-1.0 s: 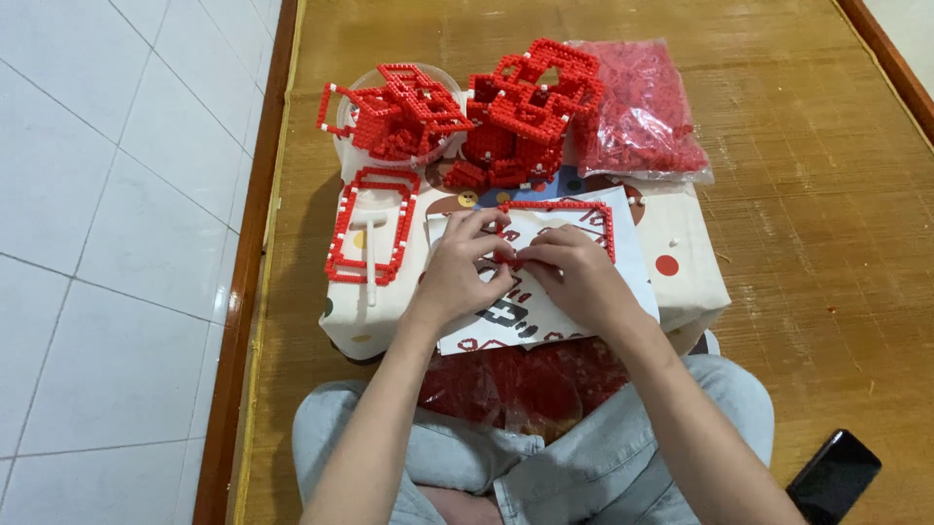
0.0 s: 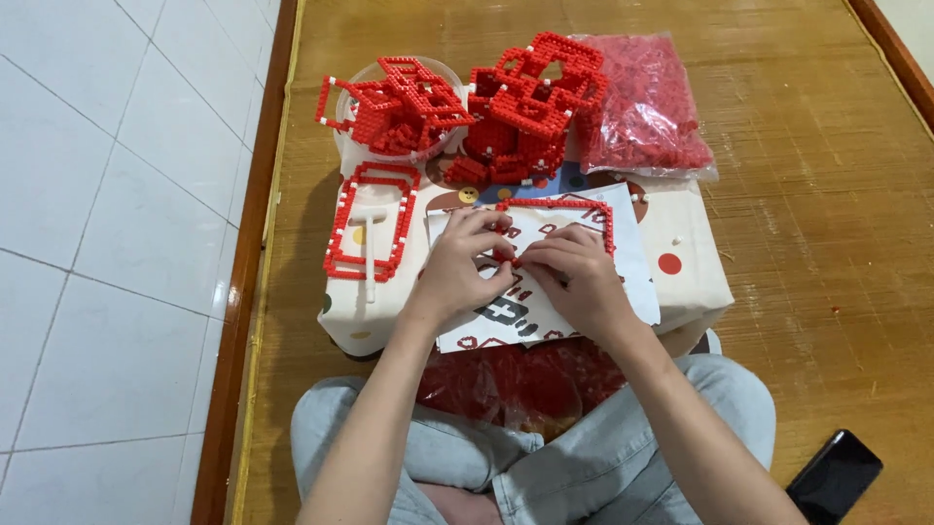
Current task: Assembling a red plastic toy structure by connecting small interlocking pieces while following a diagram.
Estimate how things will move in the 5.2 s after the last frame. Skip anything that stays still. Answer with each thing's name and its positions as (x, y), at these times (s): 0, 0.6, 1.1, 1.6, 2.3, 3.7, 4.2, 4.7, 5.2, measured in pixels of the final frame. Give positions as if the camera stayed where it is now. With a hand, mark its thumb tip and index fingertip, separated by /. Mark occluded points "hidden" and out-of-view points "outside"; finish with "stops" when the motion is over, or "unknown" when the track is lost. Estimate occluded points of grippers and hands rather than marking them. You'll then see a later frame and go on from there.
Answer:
red rectangular brick frame: (556, 232) (555, 232) (555, 232) (555, 233) (558, 234) (549, 215) (541, 197) (545, 208) (544, 211)
left hand: (509, 268)/(515, 259) (510, 268)/(516, 258) (509, 268)/(515, 259) (509, 269)/(515, 260) (513, 270)/(518, 260) (512, 221)/(509, 245) (493, 223)/(496, 228) (493, 226)/(490, 218) (492, 227)/(487, 220)
right hand: (525, 265)/(519, 260) (525, 264)/(519, 258) (524, 265)/(518, 258) (522, 266)/(516, 259) (524, 264)/(518, 261) (504, 250)/(497, 242) (516, 231)/(507, 224) (508, 241)/(502, 230) (513, 239)/(503, 231)

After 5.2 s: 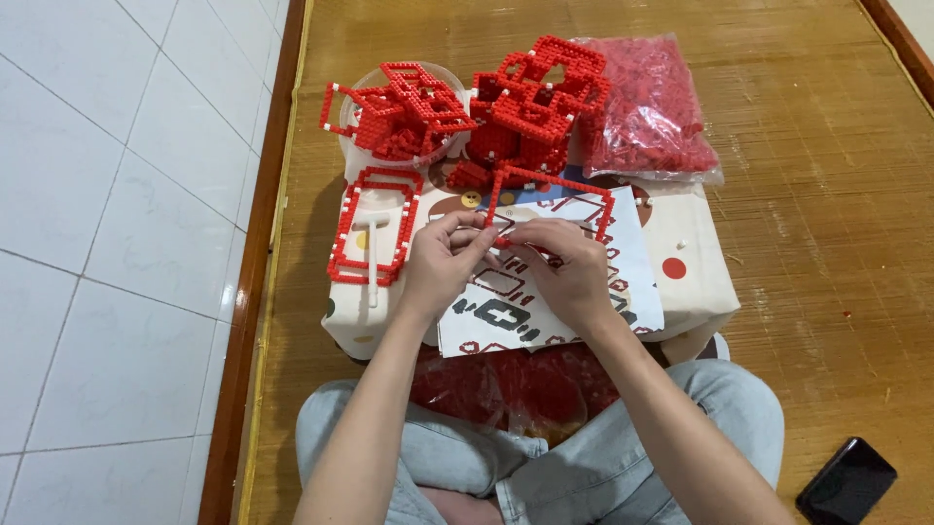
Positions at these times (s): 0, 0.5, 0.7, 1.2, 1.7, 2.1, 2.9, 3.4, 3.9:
red rectangular brick frame: (547, 216) (546, 215) (545, 215) (546, 217) (542, 225) (541, 229) (540, 237) (539, 241) (539, 245)
small white plastic hammer: (372, 260) (372, 260) (372, 260) (372, 260) (372, 260) (372, 260) (372, 260) (375, 254) (476, 276)
left hand: (495, 232)/(490, 225) (494, 233)/(492, 224) (497, 235)/(492, 226) (510, 247)/(497, 221) (493, 246)/(474, 200) (494, 243)/(476, 199) (397, 274)/(378, 273) (382, 282)/(374, 287) (452, 321)/(455, 316)
right hand: (516, 244)/(506, 236) (517, 246)/(507, 239) (512, 249)/(504, 242) (508, 247)/(503, 239) (609, 193)/(602, 187) (563, 213)/(570, 198) (558, 227)/(560, 225) stops

